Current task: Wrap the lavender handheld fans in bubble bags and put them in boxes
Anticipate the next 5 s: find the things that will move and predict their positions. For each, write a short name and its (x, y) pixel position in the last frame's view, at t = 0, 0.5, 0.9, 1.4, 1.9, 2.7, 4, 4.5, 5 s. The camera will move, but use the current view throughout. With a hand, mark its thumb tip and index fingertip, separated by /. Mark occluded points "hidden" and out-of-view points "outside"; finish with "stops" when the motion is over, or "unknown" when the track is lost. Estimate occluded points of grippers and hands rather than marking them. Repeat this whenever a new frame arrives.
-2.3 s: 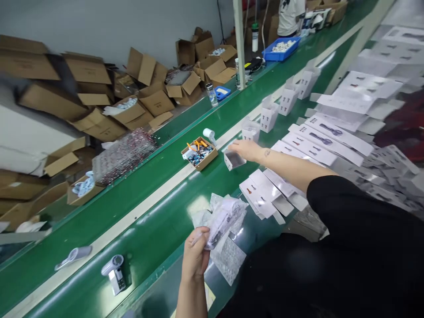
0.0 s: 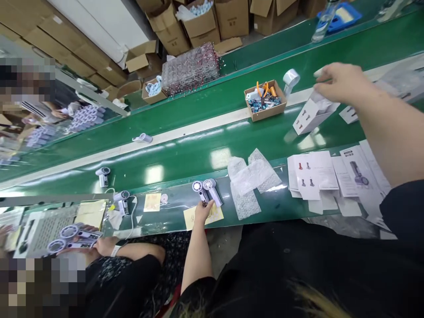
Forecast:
white fan box: (314, 113) (335, 108) stops
lavender handheld fan: (213, 191) (251, 189) (292, 204) (298, 211) (292, 217) (290, 222) (273, 210) (244, 204) (268, 202)
bubble bag: (250, 178) (250, 178) (250, 175) (263, 183) (268, 185) (280, 183) (265, 204) (236, 199) (258, 192)
white fan box: (305, 177) (305, 177) (305, 177) (305, 177) (305, 177) (305, 177) (305, 177) (299, 175) (297, 189)
left hand: (211, 200)/(208, 203) (247, 205)/(247, 203) (237, 182)/(241, 183) (271, 189)/(269, 187) (273, 197)/(273, 197) (263, 199)/(265, 201) (266, 207)/(262, 203) (231, 198)/(224, 191) (243, 194)/(242, 185)
right hand: (307, 95)/(304, 90) (250, 190)/(255, 185) (286, 202)/(287, 193) (300, 208)/(284, 193) (284, 211)/(281, 199) (286, 212)/(288, 206) (305, 205)/(295, 199) (296, 179)/(284, 175) (291, 194)/(293, 192)

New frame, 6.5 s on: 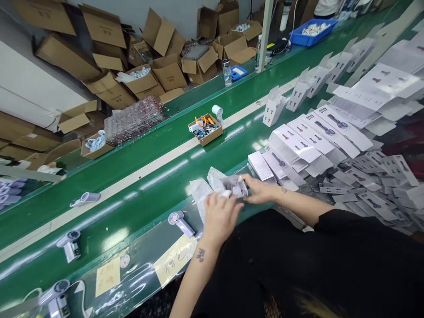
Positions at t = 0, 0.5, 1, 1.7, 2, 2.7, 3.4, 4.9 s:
white fan box: (238, 186) (238, 125) (251, 124) stops
lavender handheld fan: (180, 223) (180, 222) (217, 188) (251, 205) (249, 212) (257, 221) (243, 205) (219, 198)
bubble bag: (217, 178) (217, 178) (217, 178) (233, 184) (228, 192) (235, 196) (243, 206) (217, 198)
white fan box: (261, 167) (261, 167) (261, 167) (261, 167) (261, 167) (261, 167) (261, 167) (226, 195)
left hand: (233, 205)/(231, 198) (187, 218)/(182, 226) (220, 191)/(220, 190) (232, 199)/(235, 198) (226, 202)/(227, 204) (241, 223)/(244, 224) (250, 221)/(240, 196) (220, 209)/(223, 202)
right hand: (245, 197)/(238, 179) (245, 129)/(240, 118) (226, 168)/(229, 166) (250, 205)/(244, 195) (246, 212)/(242, 206) (251, 214)/(254, 208) (253, 206)/(257, 208) (233, 206)/(229, 189)

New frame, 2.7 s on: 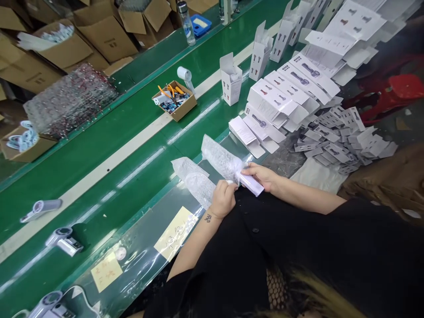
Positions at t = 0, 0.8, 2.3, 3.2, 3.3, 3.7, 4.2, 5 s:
lavender handheld fan: (246, 180) (231, 164) (205, 164) hidden hidden hidden hidden hidden
bubble bag: (222, 160) (232, 159) (202, 162) hidden hidden hidden hidden hidden
white fan box: (245, 135) (245, 135) (212, 163) (212, 160) (209, 154) (210, 97) hidden hidden
bubble bag: (199, 186) (199, 186) (199, 186) (199, 186) (199, 186) (198, 182) (191, 182) (230, 258)
left hand: (232, 185)/(235, 185) (240, 179)/(227, 160) (208, 174)/(210, 167) (223, 169)/(220, 161) (222, 165)/(218, 156) (194, 182)/(195, 183) (196, 186)/(195, 187) outside
right hand: (240, 174)/(242, 169) (241, 163)/(245, 165) (222, 173)/(215, 157) (225, 169)/(213, 161) (225, 157)/(213, 152) (220, 96)/(210, 91) unknown

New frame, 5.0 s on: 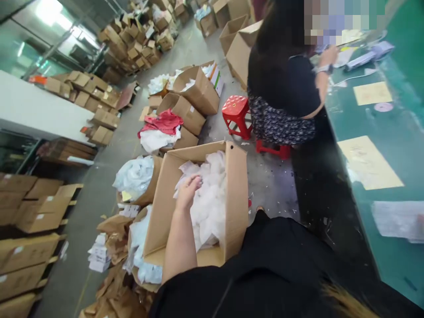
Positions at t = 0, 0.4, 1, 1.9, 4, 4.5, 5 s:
bunch of bubble bags: hidden (198, 196) (212, 209) (216, 242) (223, 226) (227, 220) (225, 228)
left hand: (204, 181)/(203, 177) (206, 199)/(203, 192) (187, 230)/(191, 224) (207, 232)/(205, 224) (193, 219)/(195, 220) (225, 252)/(227, 251) unknown

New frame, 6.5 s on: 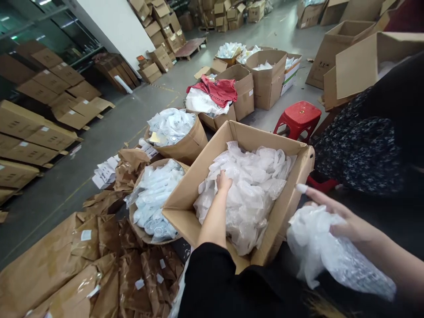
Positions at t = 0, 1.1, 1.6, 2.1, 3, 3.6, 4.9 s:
bunch of bubble bags: (331, 252) (321, 228) hidden hidden (403, 286) (408, 304) hidden
left hand: (234, 183)/(232, 175) (255, 200)/(255, 197) (282, 234)/(282, 228) (263, 187)/(258, 184) (273, 243)/(256, 228) (283, 228)/(274, 236) (241, 147)/(240, 147)
right hand: (330, 225)/(300, 192) (316, 203)/(297, 198) unknown

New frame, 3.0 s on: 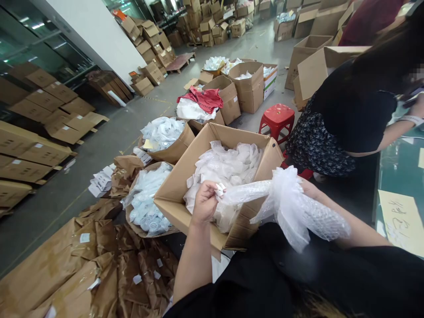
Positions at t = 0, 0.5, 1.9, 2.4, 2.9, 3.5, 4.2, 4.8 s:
bunch of bubble bags: (295, 208) (298, 218) hidden hidden (267, 190) (277, 205) (278, 217) (254, 195)
left hand: (220, 193)/(212, 188) (228, 185)/(226, 193) (219, 144)/(219, 144) (238, 176)/(240, 177) (208, 156)/(208, 153) (223, 183)/(228, 181) (244, 180)/(243, 180) unknown
right hand: (287, 187)/(283, 184) (292, 196)/(285, 190) unknown

